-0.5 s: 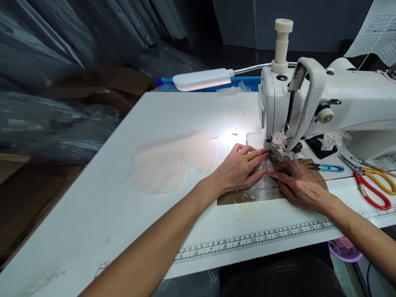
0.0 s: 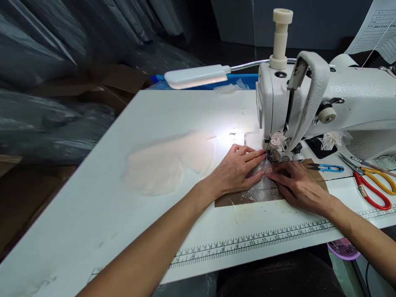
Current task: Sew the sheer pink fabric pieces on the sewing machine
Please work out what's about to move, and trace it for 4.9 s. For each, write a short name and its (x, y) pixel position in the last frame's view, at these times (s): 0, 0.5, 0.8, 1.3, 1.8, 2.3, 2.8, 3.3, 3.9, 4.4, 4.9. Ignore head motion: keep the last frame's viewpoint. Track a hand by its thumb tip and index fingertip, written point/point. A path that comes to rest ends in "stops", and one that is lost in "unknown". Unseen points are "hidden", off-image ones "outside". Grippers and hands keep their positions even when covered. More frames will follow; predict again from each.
sheer pink fabric piece: (263, 177) (263, 176) (264, 175) (263, 172) (263, 167) (263, 163) (264, 162) (263, 163) (262, 161) (258, 154) (256, 149)
left hand: (263, 171)/(268, 159) (265, 171)/(269, 160) (265, 172)/(267, 165) (264, 180)/(267, 173) (265, 171)/(266, 162) (261, 168)/(264, 162) (263, 179)/(266, 180) (266, 179)/(268, 181) (267, 181)/(268, 185) (263, 181)/(267, 177) (263, 179)/(268, 169)
right hand: (279, 183)/(266, 176) (278, 182)/(265, 176) (278, 182)/(266, 176) (279, 181)/(266, 174) (277, 179)/(266, 172) (289, 166)/(279, 162) (285, 163)/(280, 169) (280, 174)/(268, 166) (279, 177)/(268, 172) (276, 174)/(267, 165) (276, 174)/(268, 166)

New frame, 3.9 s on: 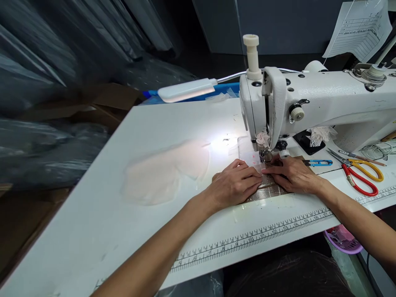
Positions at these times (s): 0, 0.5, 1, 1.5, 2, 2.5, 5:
sheer pink fabric piece: (255, 162) (251, 155) (249, 151) (248, 147) (245, 144) (244, 143) (227, 134)
left hand: (260, 179)/(262, 183) (257, 180)/(261, 176) (257, 179)/(261, 169) (257, 177)/(261, 165) (259, 176)/(258, 163) (258, 173)/(258, 161) (207, 125)/(222, 122)
right hand: (272, 175)/(263, 172) (269, 172)/(261, 165) (269, 172)/(261, 166) (273, 169)/(265, 166) (279, 156)/(282, 164) (278, 159)/(278, 160) unknown

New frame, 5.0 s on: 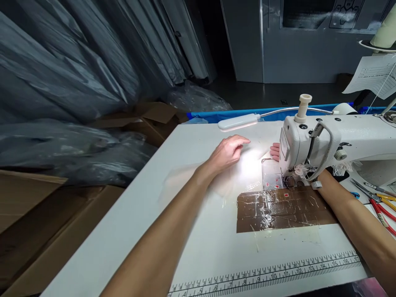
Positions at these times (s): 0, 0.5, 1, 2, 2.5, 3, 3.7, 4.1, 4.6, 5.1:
sheer pink fabric piece: (257, 157) (258, 152) (257, 153) (257, 157) (257, 157) (266, 161) (280, 190) (279, 188) (247, 213) (285, 220)
left hand: (241, 147)/(253, 145) (247, 145)/(259, 141) (248, 147)/(247, 150) (194, 166)/(191, 165) (181, 173)/(184, 169) (266, 173)/(268, 172) (274, 153)/(276, 153) (253, 172)/(243, 177) (242, 215)/(247, 193) (287, 248)/(285, 205)

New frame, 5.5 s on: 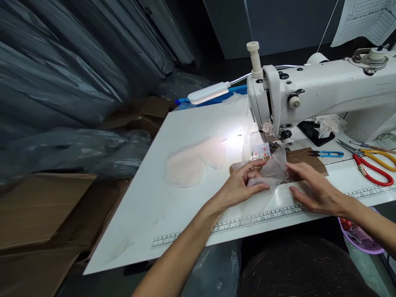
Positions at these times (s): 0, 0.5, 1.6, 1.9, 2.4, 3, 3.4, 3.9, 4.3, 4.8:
sheer pink fabric piece: (270, 169) (271, 168) (265, 171) (265, 170) (265, 169) (265, 169) (264, 170) (263, 169) (258, 168) (259, 169)
scissors with red and yellow handles: (366, 159) (367, 159) (313, 188) (296, 185) (292, 189) (292, 191) (291, 191) (289, 188) (278, 187) (282, 184)
left hand: (269, 186)/(267, 163) (272, 187)/(268, 161) (270, 190)/(269, 164) (270, 189)/(268, 161) (270, 187)/(265, 158) (271, 188)/(266, 158) (270, 189)/(265, 158) (271, 189)/(266, 157) (268, 188)/(270, 166) (259, 184)/(256, 155)
right hand: (295, 186)/(284, 163) (374, 169)/(371, 161) (306, 188)/(305, 177) (285, 192)/(290, 176) (280, 193)/(290, 182) (280, 193)/(293, 186) (276, 191)/(289, 183) (280, 188)/(279, 182) (275, 184)/(264, 178) (277, 183)/(269, 178)

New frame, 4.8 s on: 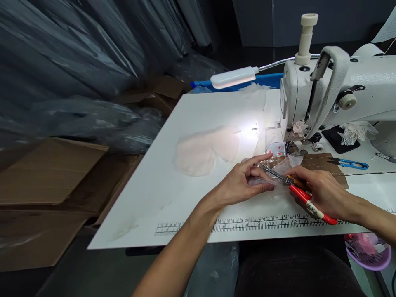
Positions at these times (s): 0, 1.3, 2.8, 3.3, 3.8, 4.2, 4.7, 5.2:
sheer pink fabric piece: (276, 170) (277, 170) (255, 125) (259, 134) (257, 125) (268, 142) (272, 164) (268, 139)
scissors with red and yellow handles: (297, 190) (304, 193) (385, 157) stops
left hand: (275, 188)/(273, 154) (277, 185)/(268, 151) (257, 100)/(265, 90) (266, 123)/(260, 123) (256, 111)/(256, 113) (271, 135)/(266, 139) (283, 164)/(271, 170) unknown
right hand: (294, 188)/(285, 182) (290, 192)/(304, 187) unknown

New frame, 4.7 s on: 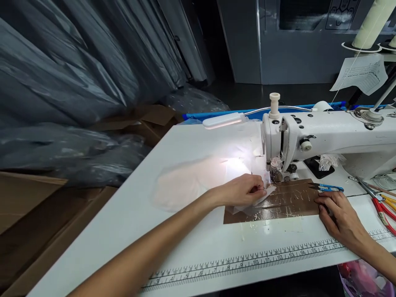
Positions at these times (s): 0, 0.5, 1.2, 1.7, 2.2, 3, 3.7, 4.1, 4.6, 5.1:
sheer pink fabric piece: (257, 195) (254, 169) (252, 148) (258, 154) (248, 149) hidden hidden hidden hidden hidden
sheer pink fabric piece: (176, 189) (176, 189) (176, 189) (176, 189) (176, 189) (176, 189) (176, 192) (180, 193) (237, 215) (279, 232)
right hand: (321, 205)/(315, 201) (321, 206)/(315, 201) (318, 202)/(314, 200) (319, 203)/(314, 201) (296, 194)/(289, 194) (289, 194)/(286, 189) (290, 194)/(285, 191) (292, 194)/(287, 192) (280, 225)/(266, 210) (280, 253)/(281, 236)

